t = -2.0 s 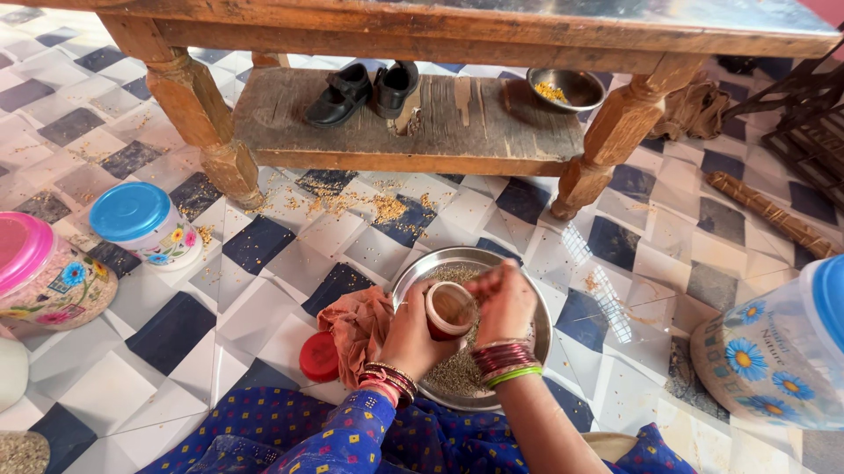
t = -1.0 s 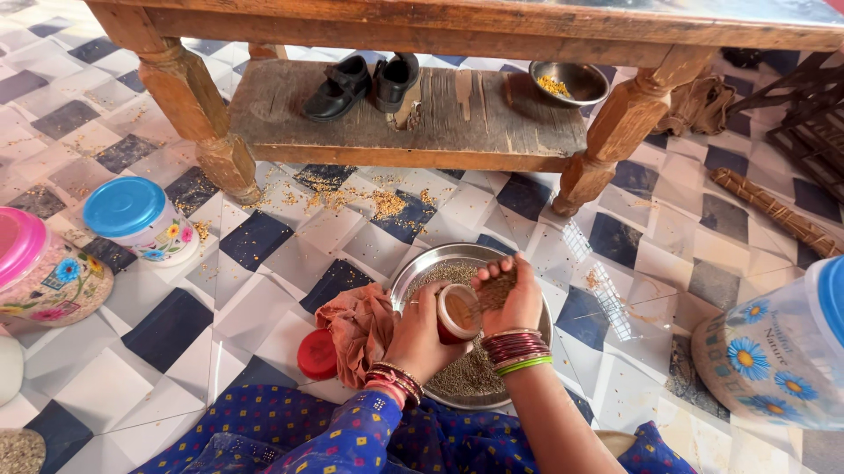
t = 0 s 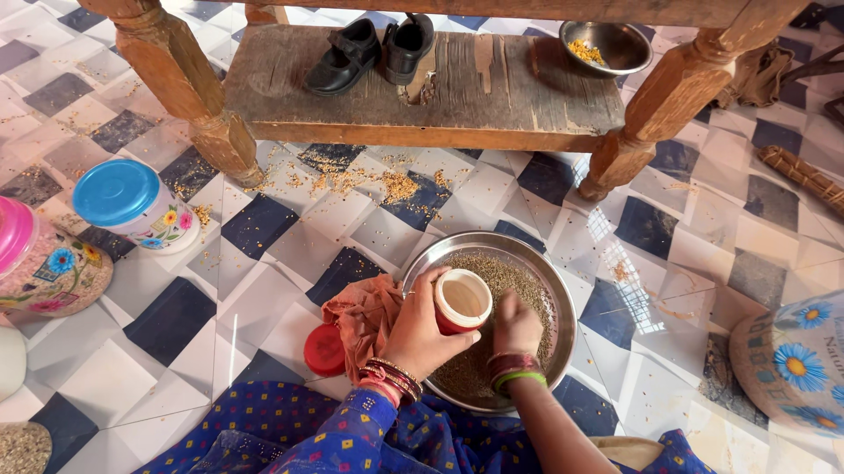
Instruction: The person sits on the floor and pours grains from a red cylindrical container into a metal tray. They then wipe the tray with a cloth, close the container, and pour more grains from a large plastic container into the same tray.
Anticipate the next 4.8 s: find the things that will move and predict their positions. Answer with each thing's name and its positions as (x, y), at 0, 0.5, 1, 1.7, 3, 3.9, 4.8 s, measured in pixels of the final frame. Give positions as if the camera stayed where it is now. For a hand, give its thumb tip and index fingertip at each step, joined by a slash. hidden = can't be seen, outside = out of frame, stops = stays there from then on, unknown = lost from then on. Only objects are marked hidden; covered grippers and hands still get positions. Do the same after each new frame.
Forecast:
small red jar with white rim: (462, 302) (466, 314) (462, 302) (469, 315) (470, 308) (460, 300) (477, 311)
left hand: (476, 335)/(443, 268) (481, 342)/(454, 276) (478, 336)/(443, 268) (485, 343)/(455, 279) (487, 338)/(458, 274) (478, 332)/(443, 268) (492, 340)/(464, 275)
right hand: (506, 289)/(498, 307) (519, 258)/(506, 278) (509, 292)/(522, 287) (542, 264)/(531, 277) (543, 258)/(530, 273) (483, 317)/(486, 293) (542, 245)/(532, 267)

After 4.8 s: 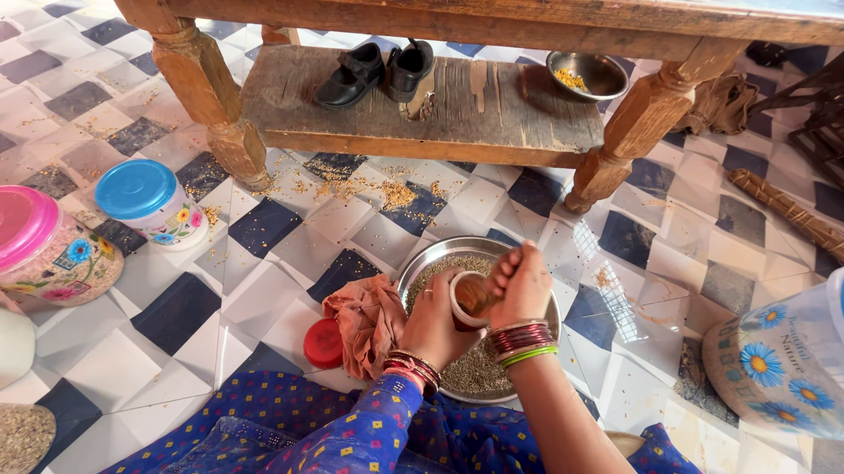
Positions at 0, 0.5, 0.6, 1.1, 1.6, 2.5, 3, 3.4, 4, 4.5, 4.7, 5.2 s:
left hand: (483, 327)/(458, 267) (472, 320)/(444, 260) (471, 320)/(443, 260) (482, 324)/(456, 267) (478, 328)/(451, 268) (484, 327)/(457, 266) (476, 328)/(450, 268) (468, 322)/(440, 262) (473, 327)/(448, 266) (473, 326)/(448, 264) (471, 323)/(447, 261) (479, 323)/(455, 261)
right hand: (529, 242)/(519, 261) (470, 316)/(473, 298) (472, 320)/(478, 309) (538, 237)/(522, 260) (535, 282)/(529, 290) (550, 249)/(532, 266) (539, 249)/(521, 270) (464, 313)/(468, 284) (520, 237)/(509, 256) (519, 295)/(532, 300) (473, 309)/(488, 287) (540, 253)/(520, 269)

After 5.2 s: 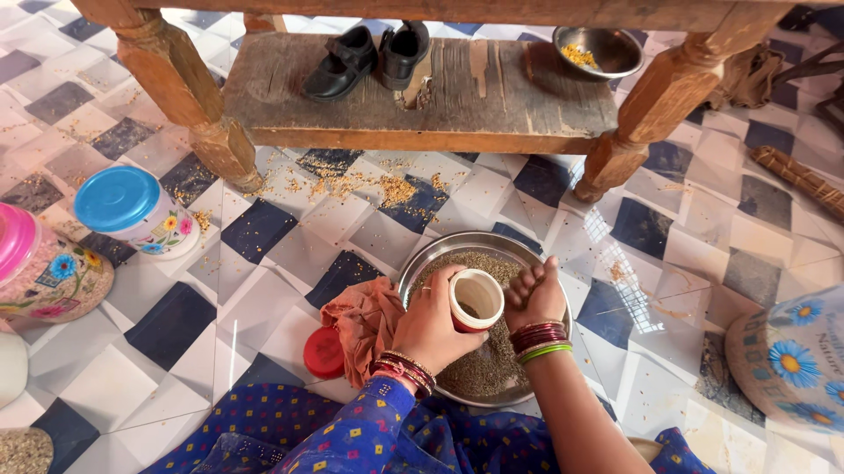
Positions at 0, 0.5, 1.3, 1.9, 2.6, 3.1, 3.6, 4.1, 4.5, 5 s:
small red jar with white rim: (475, 302) (472, 303) (470, 295) (473, 306) (470, 297) (474, 302) (470, 302) (420, 279) (455, 296) (485, 314)
left hand: (486, 333)/(459, 267) (485, 334)/(456, 269) (482, 329)/(454, 262) (488, 336)/(460, 270) (480, 330)/(454, 265) (485, 332)/(461, 269) (486, 332)/(455, 269) (446, 306)/(408, 240) (475, 328)/(444, 260) (497, 349)/(473, 274)
right hand: (551, 252)/(530, 269) (538, 244)/(518, 267) (500, 311)/(506, 292) (511, 242)/(492, 267) (473, 298)/(487, 272) (546, 243)/(533, 264) (544, 248)/(524, 265) (436, 348)/(428, 314) (527, 265)/(517, 288) (522, 248)/(504, 271)

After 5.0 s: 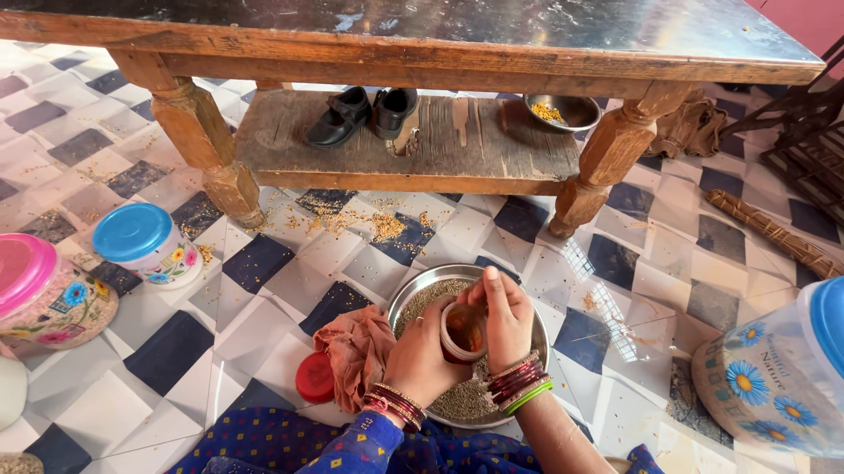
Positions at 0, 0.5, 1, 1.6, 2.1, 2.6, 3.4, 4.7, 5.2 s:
small red jar with white rim: (463, 333) (404, 291) (418, 290) (472, 358) (410, 309) (427, 317) (431, 336) (437, 358) (445, 421)
round steel tray of grains: (467, 345) (467, 345) (467, 345) (467, 345) (467, 345) (467, 345) (467, 345) (541, 292) (507, 257)
left hand: (474, 365)/(451, 296) (427, 331)/(390, 264) (442, 334)/(414, 271) (477, 383)/(457, 305) (430, 346)/(404, 287) (438, 357)/(422, 289) (445, 364)/(426, 295) (453, 355)/(416, 293) (403, 279)/(412, 262)
right hand: (493, 272)/(479, 293) (407, 346)/(401, 308) (492, 291)/(485, 309) (528, 279)/(511, 301) (447, 345)/(457, 317) (504, 279)/(495, 301) (482, 312)/(474, 316) (615, 338)/(621, 323) (594, 306)/(593, 287)

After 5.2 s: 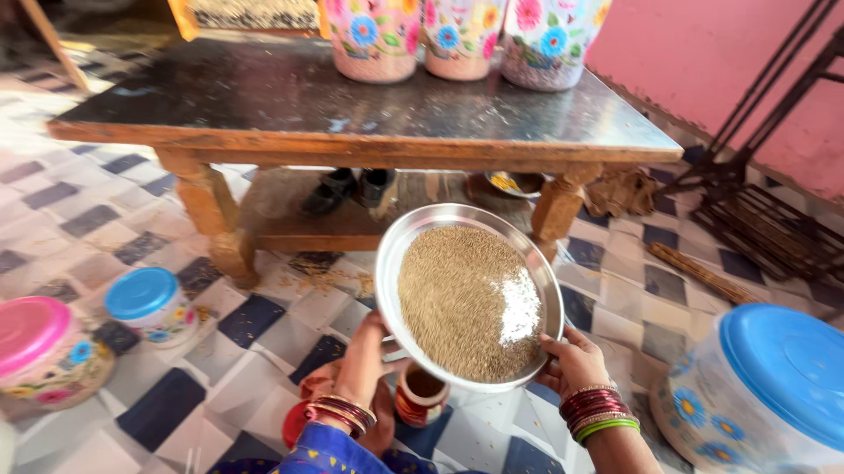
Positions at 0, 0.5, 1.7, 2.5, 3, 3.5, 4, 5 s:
round steel tray of grains: (470, 298) (344, 305) (377, 321) (367, 325) (341, 332) (373, 329) (386, 334) (345, 334)
left hand: (384, 318)/(392, 306) (255, 329)/(269, 319) (295, 350)/(309, 340) (289, 360)/(296, 352) (270, 375)/(272, 365) (294, 358)/(302, 351) (300, 347)/(314, 336) (269, 369)/(273, 361)
right hand: (545, 338)/(545, 324) (452, 314)/(450, 308) (344, 350)/(348, 316) (484, 284)/(488, 295) (486, 330)/(481, 350) (403, 291)/(403, 287) (330, 347)/(339, 337) (496, 322)/(489, 341)

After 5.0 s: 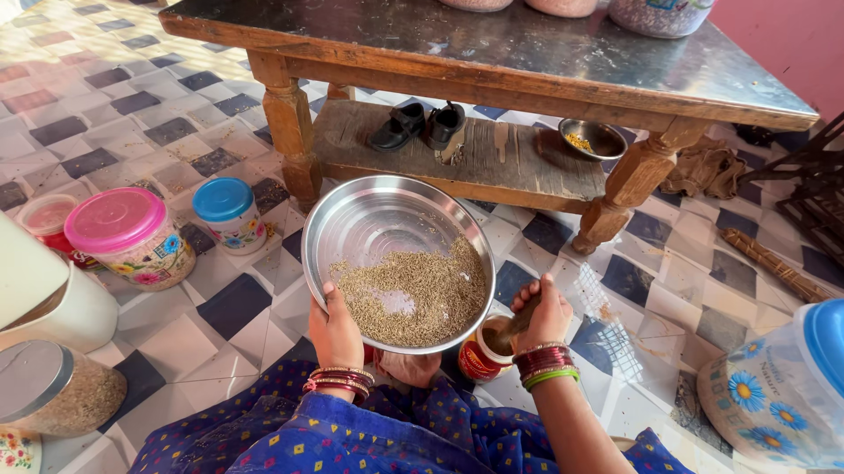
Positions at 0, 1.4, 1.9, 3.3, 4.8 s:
round steel tray of grains: (398, 263) (437, 277) (439, 278) (403, 268) (393, 265)
left hand: (328, 284)/(328, 279) (350, 273)/(360, 274) (348, 269)/(361, 268) (329, 281)/(335, 280) (321, 284)/(324, 281)
right hand: (548, 273)/(538, 290) (433, 319)/(437, 269) (416, 270)/(436, 271) (467, 245)/(464, 242) (535, 273)/(526, 290)

